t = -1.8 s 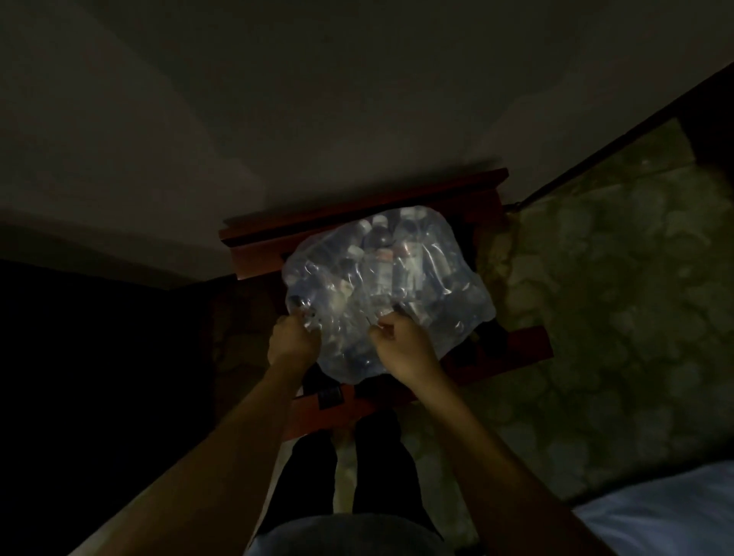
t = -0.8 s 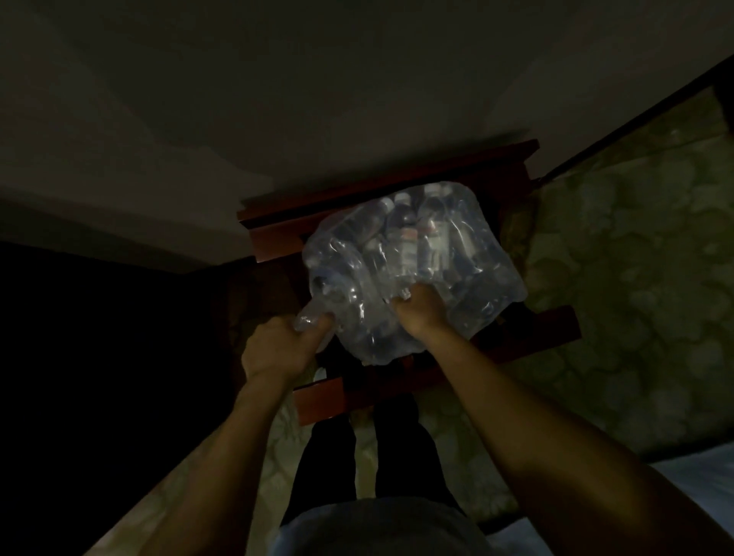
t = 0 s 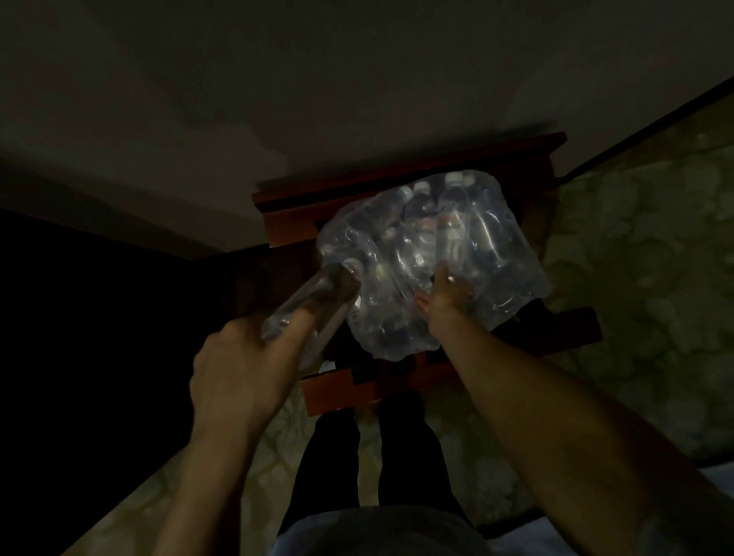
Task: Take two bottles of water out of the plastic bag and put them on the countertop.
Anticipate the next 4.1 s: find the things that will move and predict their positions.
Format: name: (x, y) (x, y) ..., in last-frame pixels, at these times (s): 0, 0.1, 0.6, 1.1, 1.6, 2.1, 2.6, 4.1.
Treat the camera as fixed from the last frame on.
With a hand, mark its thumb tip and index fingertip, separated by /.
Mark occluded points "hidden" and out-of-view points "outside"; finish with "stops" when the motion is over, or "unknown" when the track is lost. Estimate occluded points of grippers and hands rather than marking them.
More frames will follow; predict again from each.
clear water bottle with white cap: (310, 310) (321, 316) (331, 316) (347, 297) (322, 282) hidden hidden hidden
clear water bottle with white cap: (453, 229) (453, 229) (449, 235) (425, 306) (423, 284) hidden hidden hidden
plastic-wrapped pack of water bottles: (430, 261) (431, 261) (430, 262) (423, 277) (423, 277) (423, 277) (423, 277) hidden
left hand: (307, 306)/(291, 345) (319, 306)/(310, 340) (331, 311)/(314, 341) (339, 287)/(332, 347) (318, 302)/(332, 299) outside/(89, 364) unknown
right hand: (439, 261)/(439, 278) (441, 253)/(440, 273) (423, 260)/(422, 272) (418, 288)/(417, 308) (414, 265)/(390, 279) (334, 534)/(311, 281) unknown

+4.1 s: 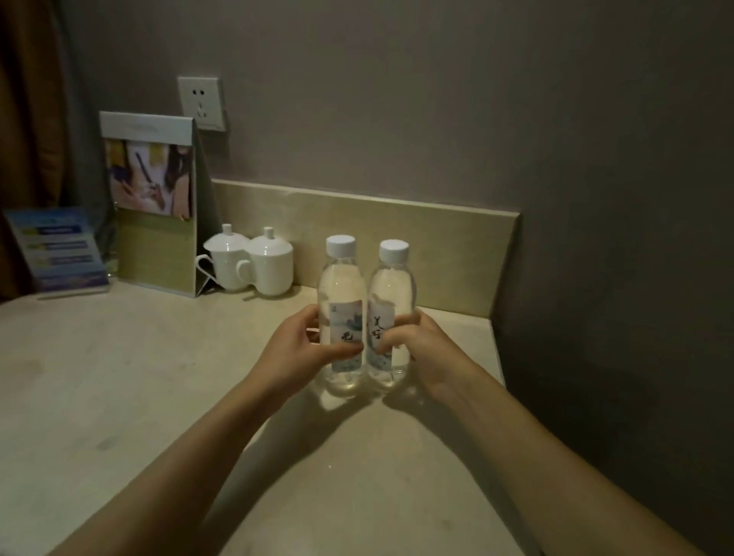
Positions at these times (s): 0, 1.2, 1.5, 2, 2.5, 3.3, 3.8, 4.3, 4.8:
clear water bottle with white cap: (342, 316) (296, 270) (299, 266) (299, 257) (303, 253) stops
clear water bottle with white cap: (390, 314) (332, 273) (332, 270) (332, 263) (333, 259) stops
left hand: (358, 347)/(350, 314) (302, 302)/(283, 288) (302, 296)/(286, 288) (303, 285)/(287, 277) (303, 281)/(289, 272) (309, 279)/(296, 267) (308, 279)/(296, 269) (304, 276)/(295, 271) (363, 259)/(364, 279)
right hand: (377, 352)/(375, 322) (315, 306)/(338, 285) (317, 300)/(338, 287) (316, 291)/(337, 282) (318, 285)/(339, 279) (324, 281)/(344, 276) (323, 282)/(344, 278) (325, 282)/(346, 280) (385, 261)/(397, 258)

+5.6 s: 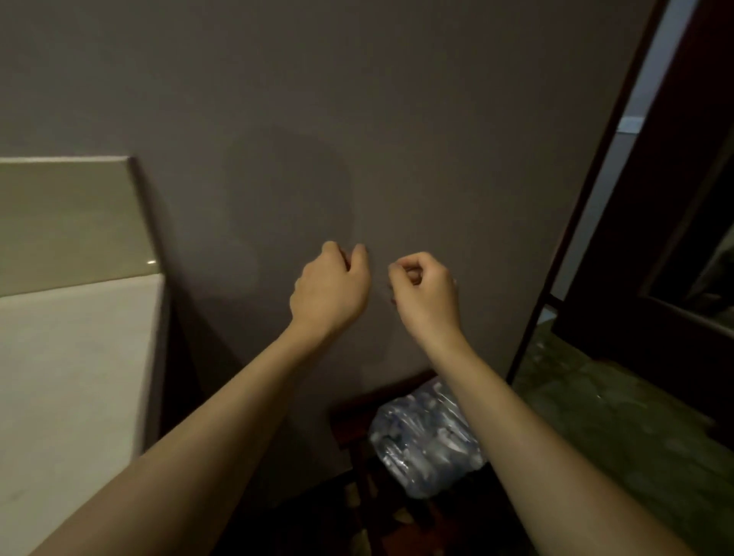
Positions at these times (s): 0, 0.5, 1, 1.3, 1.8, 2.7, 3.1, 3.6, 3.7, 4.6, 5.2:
clear water bottle with white cap: hidden hidden hidden hidden hidden hidden hidden (452, 416) (448, 414) (411, 423) (421, 428)
plastic-wrapped pack of water bottles: (429, 438) (429, 438) (429, 438) (429, 438) (441, 417) (437, 420) (437, 417) (440, 400) (440, 398) (438, 428) (439, 434)
left hand: (359, 238)/(351, 267) (443, 300)/(437, 316) (443, 354)/(447, 370) (439, 396)/(445, 403) (456, 425)/(458, 433) (453, 441)/(443, 448) (449, 440)/(443, 446) (459, 429)/(443, 429) (462, 430)/(444, 428) (426, 421)/(420, 431) (433, 425)/(427, 436)
right hand: (390, 263)/(391, 273) (466, 313)/(464, 317) (457, 360)/(461, 367) (461, 402)/(465, 401) (462, 434)/(461, 445) (459, 445)/(460, 449) (459, 453)/(457, 452) (450, 416)/(448, 412) (444, 407)/(443, 404) (446, 448)/(450, 441) (455, 451)/(457, 453)

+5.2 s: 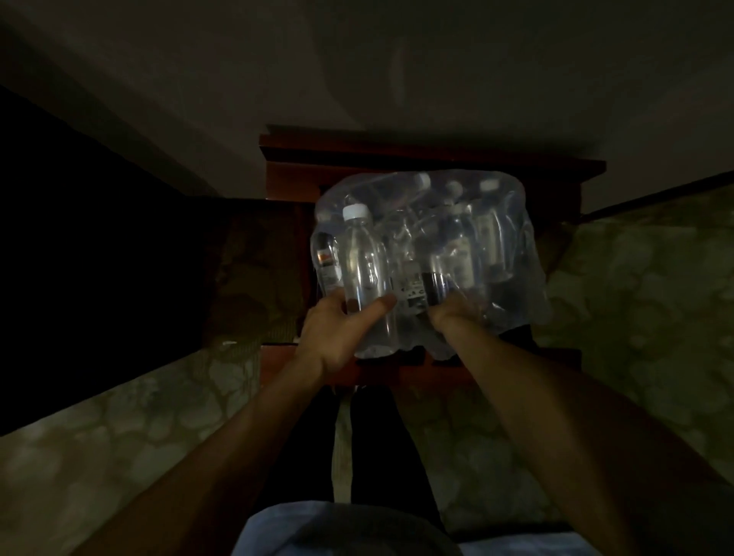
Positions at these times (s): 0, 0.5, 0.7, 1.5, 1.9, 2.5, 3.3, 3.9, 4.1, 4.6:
clear water bottle with white cap: (368, 279) (376, 286) (377, 288) (356, 233) (271, 107) hidden hidden hidden hidden hidden
clear water bottle with white cap: (458, 254) (457, 255) (455, 257) (424, 252) (406, 148) hidden hidden hidden hidden hidden
plastic-wrapped pack of water bottles: (429, 261) (429, 260) (428, 261) (398, 241) stops
left hand: (387, 294)/(375, 291) (398, 300)/(386, 301) (401, 300)/(386, 304) (382, 222)/(375, 242) (306, 24)/(348, 140) unknown
right hand: (431, 300)/(435, 300) (427, 298)/(431, 291) (426, 298)/(431, 294) (402, 213)/(408, 235) (382, 59)/(388, 109) unknown

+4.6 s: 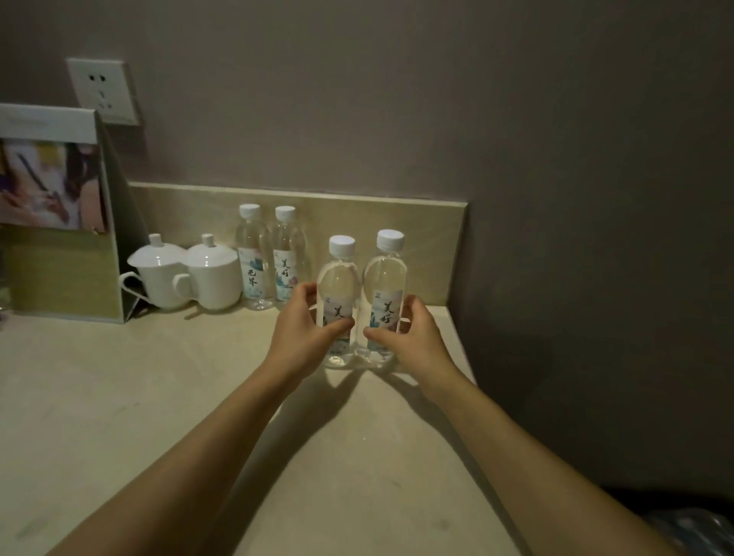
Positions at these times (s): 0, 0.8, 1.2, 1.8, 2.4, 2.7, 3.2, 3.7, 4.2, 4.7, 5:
clear water bottle with white cap: (338, 303) (327, 297) (328, 295) (327, 281) (325, 269) (325, 266) (323, 262) stops
clear water bottle with white cap: (383, 299) (372, 300) (372, 298) (367, 284) (362, 272) (361, 268) (358, 265) stops
left hand: (353, 321)/(327, 284) (337, 323)/(309, 284) (343, 342)/(308, 325) (335, 323)/(310, 309) (332, 308)/(304, 289) (331, 305)/(302, 284) (332, 300)/(307, 286) (329, 299)/(307, 284) (329, 297)/(310, 284) (331, 295)/(315, 288) (352, 300)/(343, 299)
right hand: (364, 331)/(387, 302) (348, 332)/(374, 310) (349, 341)/(376, 330) (347, 323)/(375, 313) (345, 306)/(370, 299) (343, 303)/(369, 295) (343, 299)/(367, 292) (343, 298)/(368, 290) (343, 297)/(369, 289) (343, 301)/(368, 294) (361, 301)/(375, 297)

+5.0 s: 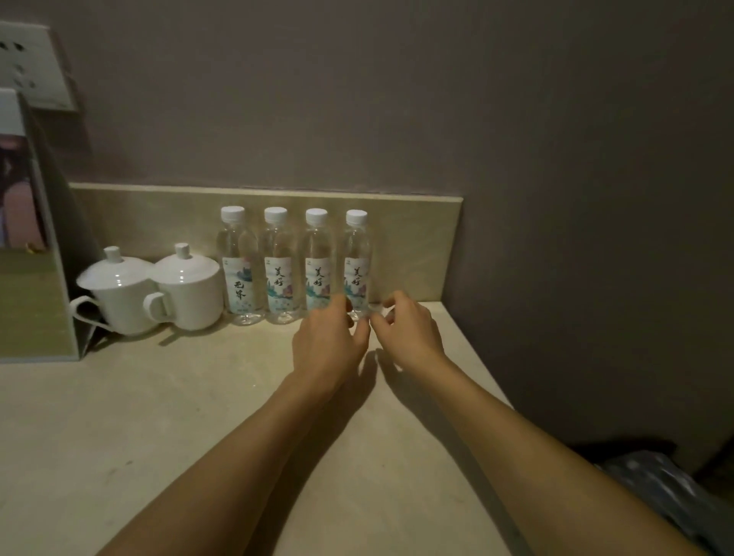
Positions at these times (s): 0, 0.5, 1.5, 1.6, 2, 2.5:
plastic-wrapped pack of water bottles: (665, 499) (665, 499) (665, 499) (665, 499) (665, 499) (681, 493)
left hand: (365, 309)/(352, 307) (474, 296)/(472, 314) outside outside (697, 465)/(717, 480) (688, 522)/(687, 528)
right hand: (373, 308)/(384, 302) (518, 312)/(514, 322) outside outside (729, 496)/outside (685, 526)/(680, 532)

